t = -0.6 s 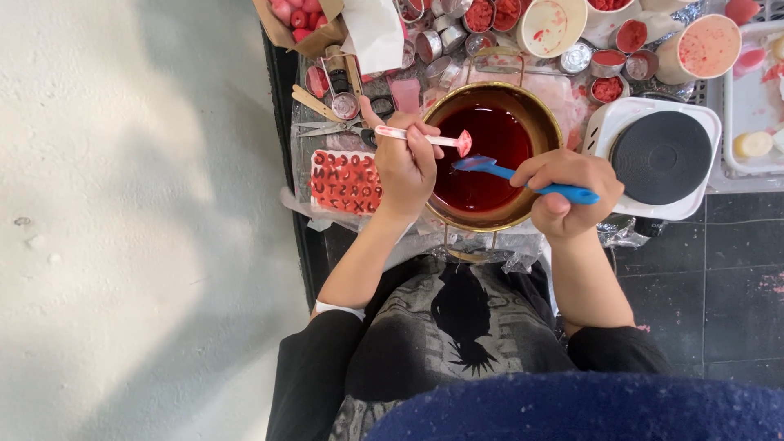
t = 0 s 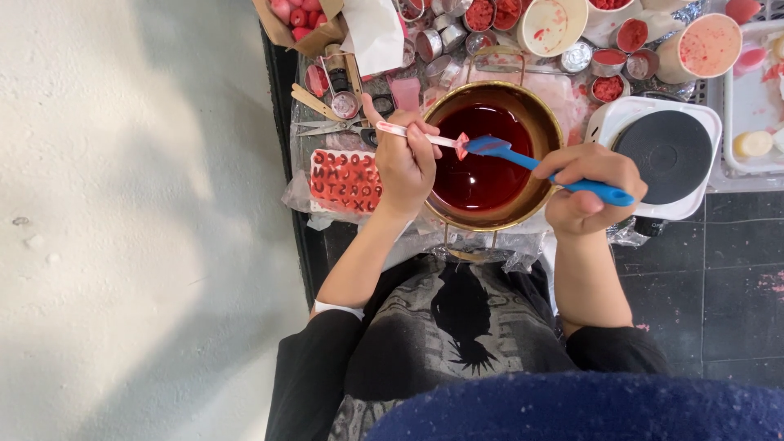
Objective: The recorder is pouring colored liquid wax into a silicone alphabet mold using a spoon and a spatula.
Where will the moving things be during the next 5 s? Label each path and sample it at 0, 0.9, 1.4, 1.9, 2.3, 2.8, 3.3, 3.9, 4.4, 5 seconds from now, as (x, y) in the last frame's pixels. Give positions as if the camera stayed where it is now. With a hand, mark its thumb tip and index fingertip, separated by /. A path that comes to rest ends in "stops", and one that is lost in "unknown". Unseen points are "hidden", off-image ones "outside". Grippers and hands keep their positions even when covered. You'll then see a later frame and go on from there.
white plastic spoon stained with red wax: (425, 137) (422, 136) (425, 135) (418, 135) (347, 121) (293, 126) (320, 112) (327, 103) (333, 105) (329, 113)
blue silicone spatula: (546, 170) (549, 170) (526, 179) (518, 178) (533, 147) (520, 114) (513, 122) stops
left hand: (417, 124)/(423, 130) (412, 125)/(419, 132) (417, 122)/(424, 125) (406, 123)/(414, 127) (299, 106)/(323, 105) (242, 112)/(247, 100) (276, 92)/(283, 85) (287, 80)/(295, 75) (301, 84)/(294, 90) (321, 102)/(309, 117)
right hand: (590, 207)/(570, 169) (598, 207)/(578, 167) (564, 213)/(550, 175) (546, 205)/(534, 174) (596, 128)/(565, 136) (543, 115)/(608, 74) (484, 144)/(498, 115) (460, 156)/(462, 138) (454, 160)/(457, 142) (405, 170)/(422, 171)

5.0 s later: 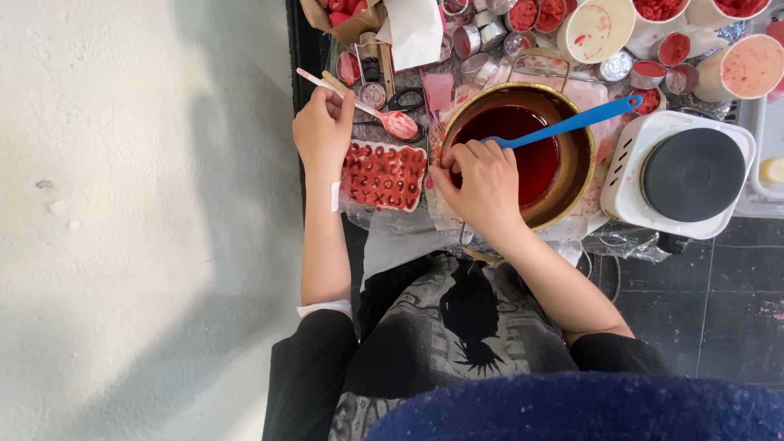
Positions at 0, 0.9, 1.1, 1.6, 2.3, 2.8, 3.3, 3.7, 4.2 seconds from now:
thin wooden toothpick: hidden hidden hidden hidden hidden (420, 175) (437, 178) (447, 172) (445, 175)
left hand: (352, 93)/(338, 107) (435, 148)/(424, 144) (430, 146)/(420, 147) (442, 152)/(428, 161) (434, 185)/(422, 182) (410, 181)/(407, 180) (433, 184)/(440, 172) stops
right hand: (433, 169)/(451, 171) (460, 186)/(469, 183) (477, 192)/(484, 187) (513, 184)/(522, 182) (517, 184)/(522, 183) (513, 185)/(519, 183) (504, 210)/(514, 209) (521, 211)/(531, 212) (521, 205)/(529, 206)

